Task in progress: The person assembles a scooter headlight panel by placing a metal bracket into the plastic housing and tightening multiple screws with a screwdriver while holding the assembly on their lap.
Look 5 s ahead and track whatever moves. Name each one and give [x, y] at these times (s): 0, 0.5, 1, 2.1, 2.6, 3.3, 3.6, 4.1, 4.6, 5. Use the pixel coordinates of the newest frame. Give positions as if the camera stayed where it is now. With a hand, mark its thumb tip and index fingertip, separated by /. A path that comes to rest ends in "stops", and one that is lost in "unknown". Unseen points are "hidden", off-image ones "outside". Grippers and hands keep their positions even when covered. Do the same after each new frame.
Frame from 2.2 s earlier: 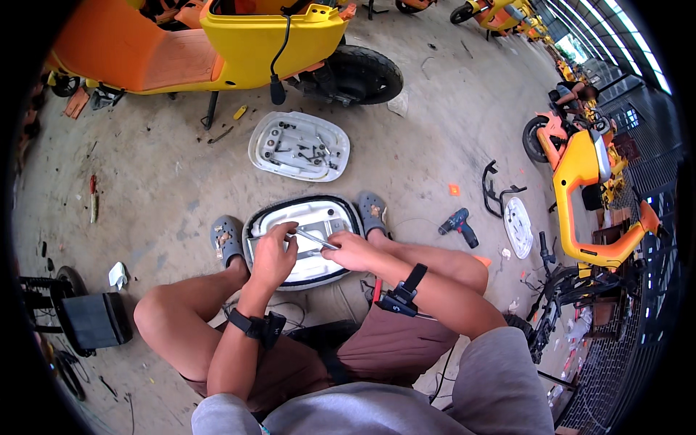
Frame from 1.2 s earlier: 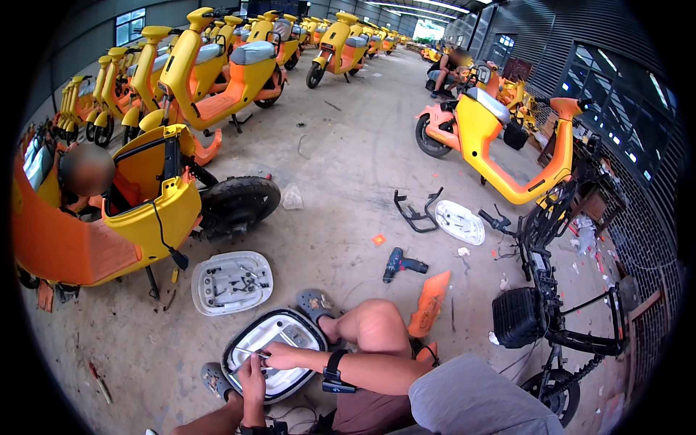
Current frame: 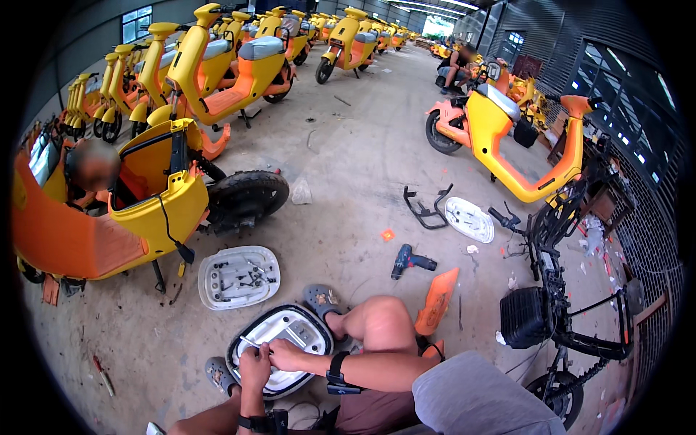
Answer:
silver T-handle socket wrench: [260, 347] [277, 345] [281, 346] [291, 364] [278, 365] [277, 357] [277, 353] [278, 352] [277, 347] [283, 353]
left hand: [265, 344]/[262, 354] [273, 343]/[275, 346] [315, 382]/[285, 354] [304, 378]/[288, 353] [282, 379]/[290, 360] [279, 365]/[279, 365] [277, 363]/[277, 362] [277, 359]/[275, 360] [276, 356]/[274, 357] [276, 348]/[273, 350]
right hand: [266, 356]/[273, 358] [270, 351]/[275, 353] [267, 342]/[269, 336] [293, 352]/[293, 351] [295, 360]/[296, 358] [290, 360]/[293, 357] [288, 360]/[291, 353] [287, 358]/[290, 351] [286, 354]/[288, 349] [290, 357]/[295, 354]

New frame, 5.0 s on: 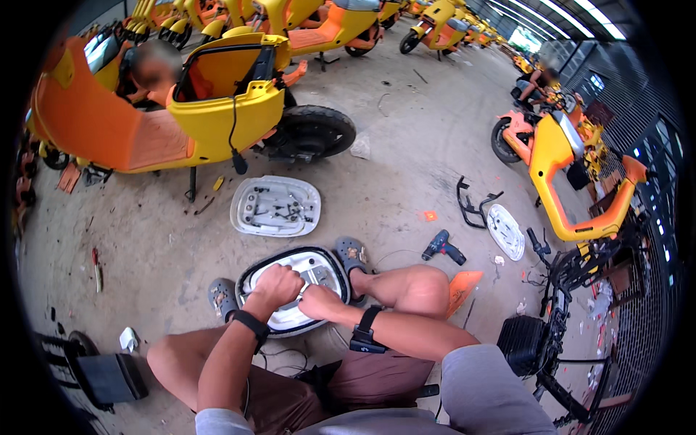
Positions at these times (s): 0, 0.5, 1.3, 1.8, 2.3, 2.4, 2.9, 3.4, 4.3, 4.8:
silver T-handle socket wrench: [299, 294] [294, 287] [267, 307] [261, 304] [285, 206] [286, 207] [299, 201] [289, 204] [309, 183] [328, 175]
left hand: [294, 286]/[291, 288] [253, 266]/[252, 234] [256, 297]/[251, 277] [255, 301]/[256, 274] [289, 293]/[299, 270] [287, 293]/[297, 269] [276, 295]/[298, 262] [295, 299]/[293, 279] [295, 308]/[295, 287] [299, 309]/[298, 288]
right hand: [306, 300]/[310, 299] [295, 297]/[304, 302] [302, 317]/[266, 299] [281, 312]/[261, 302] [283, 222]/[282, 192] [281, 224]/[283, 192] [299, 205]/[312, 184] [293, 195]/[292, 186] [317, 181]/[314, 166] [344, 172]/[338, 170]

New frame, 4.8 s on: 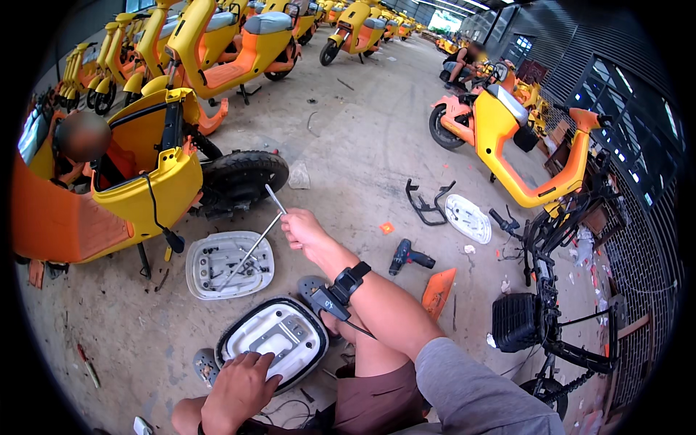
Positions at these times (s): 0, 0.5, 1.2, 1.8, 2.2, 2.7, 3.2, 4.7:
silver T-handle socket wrench: [269, 228] [265, 228] [255, 222] [253, 210] [267, 210] [223, 223] [298, 218] [268, 217]
left hand: [279, 381]/[271, 361] [282, 382]/[271, 371] [286, 381]/[269, 374] [283, 383]/[266, 380] [285, 382]/[267, 380] [283, 386]/[264, 382] [283, 383]/[273, 358] [270, 366]/[260, 331]
right hand: [284, 222]/[277, 220] [263, 230]/[261, 210] [274, 208]/[265, 215] [281, 205]/[274, 204] [271, 242]/[264, 250] [252, 223]/[240, 231] [266, 225]/[266, 237] [262, 224]/[261, 231]

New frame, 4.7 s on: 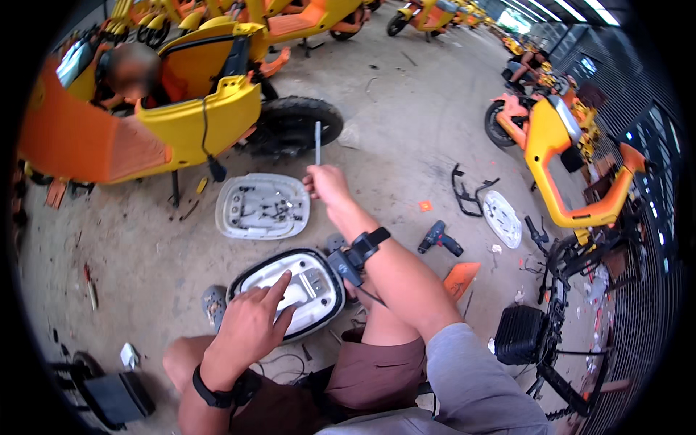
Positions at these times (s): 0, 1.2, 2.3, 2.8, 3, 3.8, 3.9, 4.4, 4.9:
silver T-handle socket wrench: [318, 163] [300, 223] [296, 260] [302, 265] [304, 268] [308, 269] stops
left hand: [288, 313]/[287, 275] [258, 296]/[249, 278] [261, 285]/[267, 275] [269, 290]/[275, 280] [271, 290]/[278, 279] [276, 291]/[283, 281] stops
right hand: [310, 169]/[307, 176] [313, 226]/[319, 227] [314, 253]/[315, 253] [321, 258]/[321, 254] [323, 259]/[323, 255] stops

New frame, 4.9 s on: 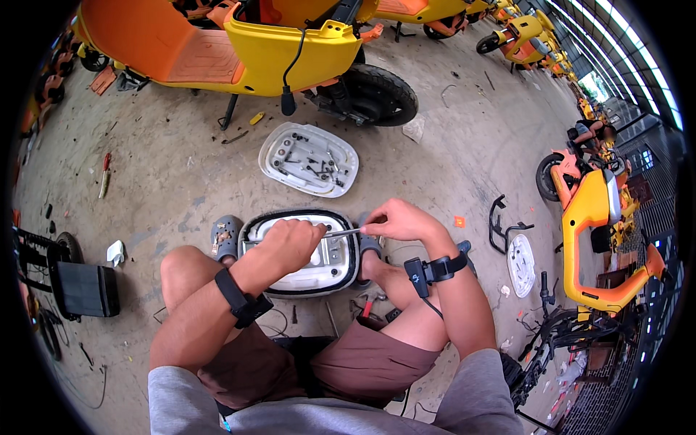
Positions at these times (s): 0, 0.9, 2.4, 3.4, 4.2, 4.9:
silver T-handle socket wrench: [343, 234] [343, 229] [345, 218] [340, 233] [353, 232] [361, 222]
left hand: [304, 240]/[316, 232] [316, 237]/[324, 213] [317, 240]/[327, 218] [318, 245]/[329, 223] [335, 254]/[345, 240] [346, 257]/[362, 242]
right hand: [365, 231]/[366, 226] [350, 235]/[342, 190] [346, 222]/[341, 190] [348, 225]/[355, 223] [360, 237]/[353, 214] [369, 226]/[347, 206]

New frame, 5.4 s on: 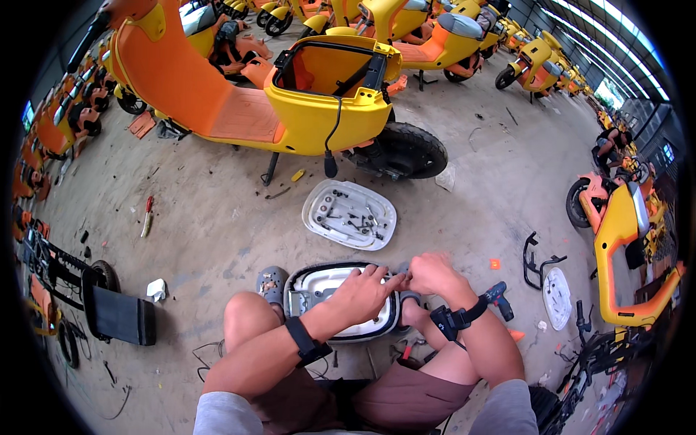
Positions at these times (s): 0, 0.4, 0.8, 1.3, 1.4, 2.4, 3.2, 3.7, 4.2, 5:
silver T-handle socket wrench: [403, 279] [396, 273] [388, 279] [392, 271] [392, 276] [386, 281] [400, 282] [398, 283] [395, 275] [395, 271]
left hand: [380, 295]/[401, 274] [388, 300]/[388, 279] [373, 296]/[374, 292] [376, 288]/[383, 272] [381, 295]/[386, 278] [384, 307]/[404, 292] [386, 294]/[386, 279] [373, 301]/[389, 290] [378, 298]/[388, 289] [383, 284]/[392, 276]
right hand: [402, 286]/[416, 280] [396, 286]/[397, 295] [392, 279]/[398, 278] [395, 278]/[404, 276] [396, 277]/[405, 276] [399, 281]/[390, 267] [404, 281]/[412, 279] [394, 280]/[399, 275] [393, 284]/[403, 288] [397, 283]/[389, 252]

